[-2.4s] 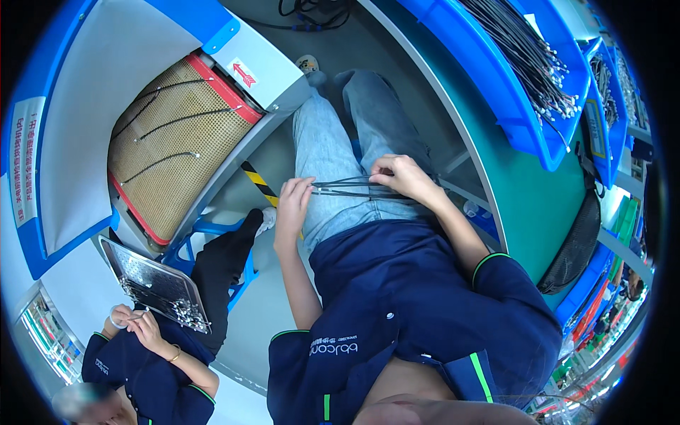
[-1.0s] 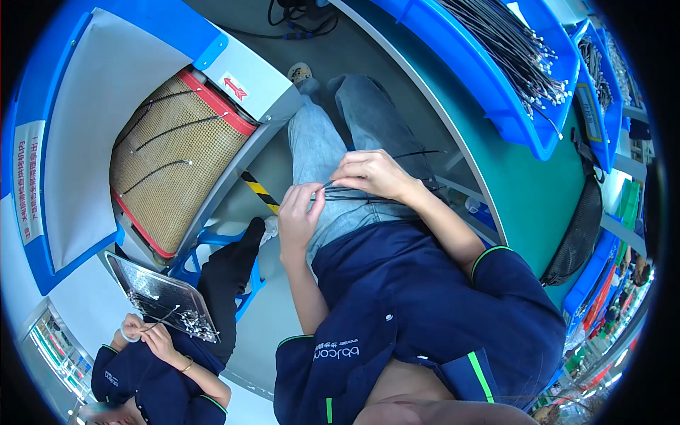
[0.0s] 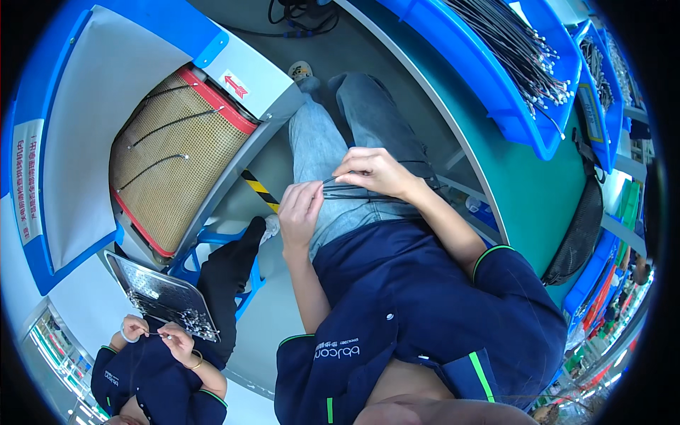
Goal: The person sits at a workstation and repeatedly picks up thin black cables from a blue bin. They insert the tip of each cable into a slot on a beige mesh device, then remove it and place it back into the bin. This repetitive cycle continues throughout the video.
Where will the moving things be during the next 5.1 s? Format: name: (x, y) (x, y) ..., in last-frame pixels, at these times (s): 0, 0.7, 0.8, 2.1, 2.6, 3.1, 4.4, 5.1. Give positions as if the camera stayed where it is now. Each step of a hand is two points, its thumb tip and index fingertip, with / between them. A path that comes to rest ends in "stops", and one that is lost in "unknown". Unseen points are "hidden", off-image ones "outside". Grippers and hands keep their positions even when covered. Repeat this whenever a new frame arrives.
thin black cable with metal ends: (372, 167) (318, 168) (318, 168) (313, 179) (247, 171) (164, 132) (168, 119) (168, 119)
thin black cable with metal ends: (363, 188) (363, 188) (363, 188) (363, 188) (363, 188) (363, 188) (360, 185) (373, 175)
left hand: (321, 189)/(318, 182) (265, 207)/(261, 204) (261, 210)/(257, 207) (239, 221)/(236, 217) (189, 175)/(186, 170) (134, 140)/(133, 138) (246, 172)/(244, 159) (317, 197)/(315, 191)
right hand: (342, 182)/(337, 175) (363, 158)/(363, 151) (367, 155)/(366, 149) (379, 161)/(379, 157) (349, 157)/(347, 153) (249, 130)/(249, 125) (365, 190)/(364, 182) (349, 192)/(343, 181)

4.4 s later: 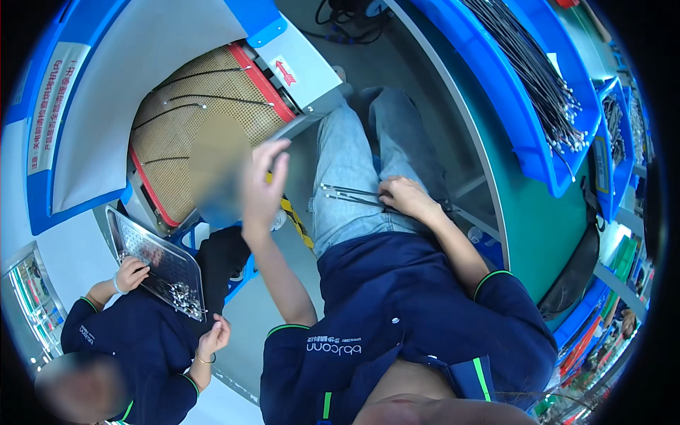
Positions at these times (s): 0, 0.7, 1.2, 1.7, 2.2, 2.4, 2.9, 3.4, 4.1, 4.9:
thin black cable with metal ends: (377, 194) (393, 187) (399, 179) (397, 173) (396, 174) (396, 175) (353, 175) (360, 179) (339, 174) (320, 167)
left hand: (280, 155)/(280, 143) (337, 197)/(336, 190) (342, 196)/(339, 192) (337, 193)/(335, 189) (335, 196)/(332, 192) (336, 194)/(335, 189) (292, 202)/(290, 197) (291, 201)/(289, 196) (265, 207)/(262, 205) (249, 197)/(247, 194)
right hand: (382, 200)/(382, 192) (370, 197)/(366, 185) (359, 196)/(357, 188) (368, 188)/(366, 181) (366, 188)/(363, 182) (365, 188)/(362, 181) (397, 173)/(395, 166) (383, 181)/(382, 172) (401, 166)/(401, 160) (392, 162)/(393, 157)

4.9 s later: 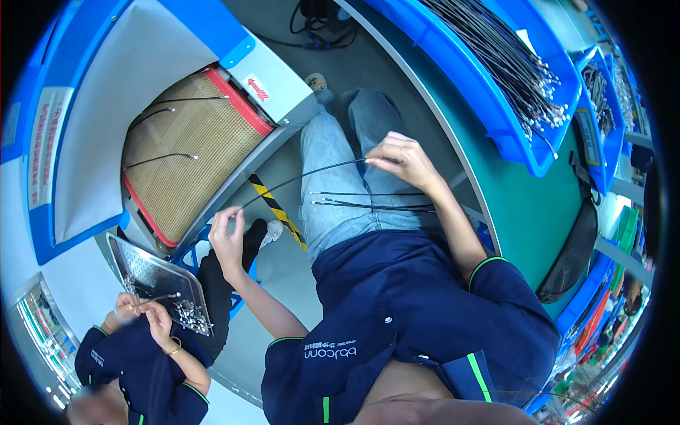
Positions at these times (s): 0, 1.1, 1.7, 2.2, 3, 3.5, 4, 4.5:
thin black cable with metal ends: (301, 176) (174, 118) (181, 106) stops
thin black cable with metal ends: (377, 194) (377, 194) (371, 202) (378, 182) (383, 175) (387, 173) (379, 169) (344, 179)
left hand: (238, 212)/(235, 209) (163, 144)/(158, 139) (274, 183)/(268, 168) (315, 201)/(312, 194) (327, 196)/(318, 194) (321, 195)/(317, 188) (306, 197)/(304, 190) (282, 202)/(278, 199)
right hand: (370, 163)/(371, 157) (261, 136)/(257, 126) (374, 205)/(372, 201) (358, 191)/(349, 179) (338, 192)/(330, 183) (341, 190)/(334, 182) (338, 184)/(337, 177) (316, 190)/(315, 179)

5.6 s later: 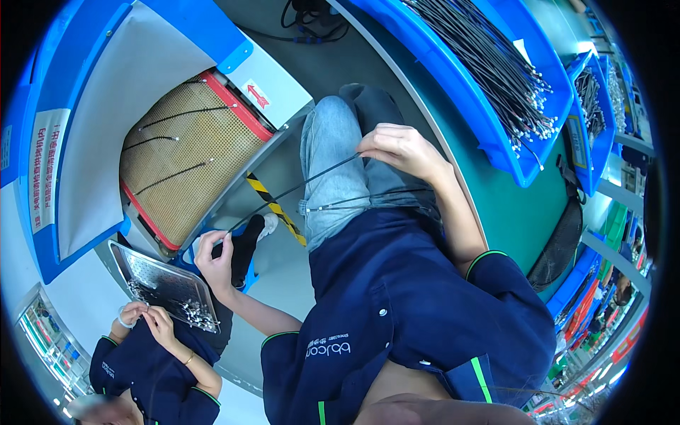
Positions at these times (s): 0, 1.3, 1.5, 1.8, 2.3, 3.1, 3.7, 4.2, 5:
thin black cable with metal ends: (297, 186) (282, 209) (283, 209) (264, 198) (190, 152) (195, 129) stops
thin black cable with metal ends: (372, 195) (372, 195) (372, 195) (372, 195) (372, 195) (372, 195) (372, 195) (372, 195) (394, 212)
left hand: (227, 235)/(223, 234) (218, 246)/(214, 244) (216, 245)/(212, 243) (205, 230)/(201, 229) (157, 162)/(156, 162) (198, 160)/(195, 150) (354, 204)/(355, 190) (369, 213)/(370, 200) (379, 210)/(380, 203)
right hand: (366, 158)/(360, 150) (359, 188)/(361, 180) (361, 190)/(360, 181) (347, 175)/(345, 168) (259, 141)/(258, 135) (438, 203)/(439, 198) (426, 231)/(426, 231) (426, 238)/(426, 239) (436, 239)/(440, 240)

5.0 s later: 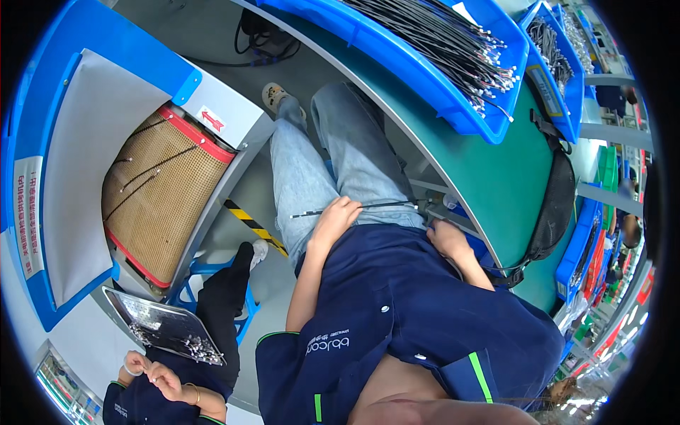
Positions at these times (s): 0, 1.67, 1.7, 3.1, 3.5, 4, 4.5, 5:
thin black cable with metal ends: (367, 206) (346, 171) (345, 170) (342, 172) (340, 176) (327, 172) (280, 188) (277, 193)
left hand: (359, 212)/(359, 205) (295, 203)/(291, 198) (293, 203)/(289, 198) (292, 207)/(289, 202) (289, 209)/(286, 202) (273, 212)/(270, 207) (228, 235)/(225, 232) (221, 241)/(218, 237)
right hand: (425, 230)/(430, 230) (316, 192)/(315, 185) (317, 190)/(315, 183) (315, 193)/(310, 188) (318, 192)/(306, 188) (312, 184)/(310, 178) (335, 163)/(335, 156) (336, 164)/(334, 158)

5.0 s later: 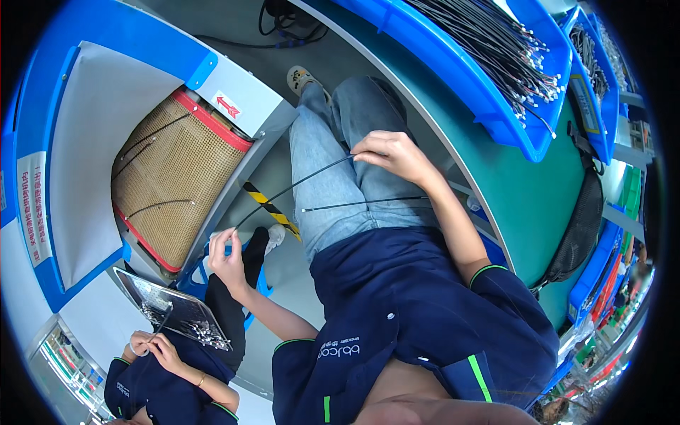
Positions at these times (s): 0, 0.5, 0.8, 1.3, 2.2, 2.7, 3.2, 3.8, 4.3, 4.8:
thin black cable with metal ends: (293, 186) (291, 189) (286, 195) (217, 172) (181, 158) (172, 155) stops
thin black cable with metal ends: (362, 202) (362, 202) (362, 202) (362, 202) (362, 202) (359, 198) (355, 174) (342, 158) stops
left hand: (233, 233)/(230, 229) (230, 236)/(227, 233) (225, 237)/(222, 234) (167, 192)/(164, 189) (147, 171)/(137, 161) (281, 199)/(278, 186) (298, 209)/(294, 201) (297, 200)/(290, 197) (291, 204)/(286, 201) (295, 200)/(291, 194)
right hand: (357, 160)/(356, 153) (356, 165)/(356, 157) (355, 171)/(355, 164) (291, 160)/(292, 152) (256, 155)/(254, 144) (355, 204)/(351, 198) (324, 198)/(316, 189) (311, 189)/(307, 184) (310, 190)/(306, 184) (315, 186)/(314, 179)

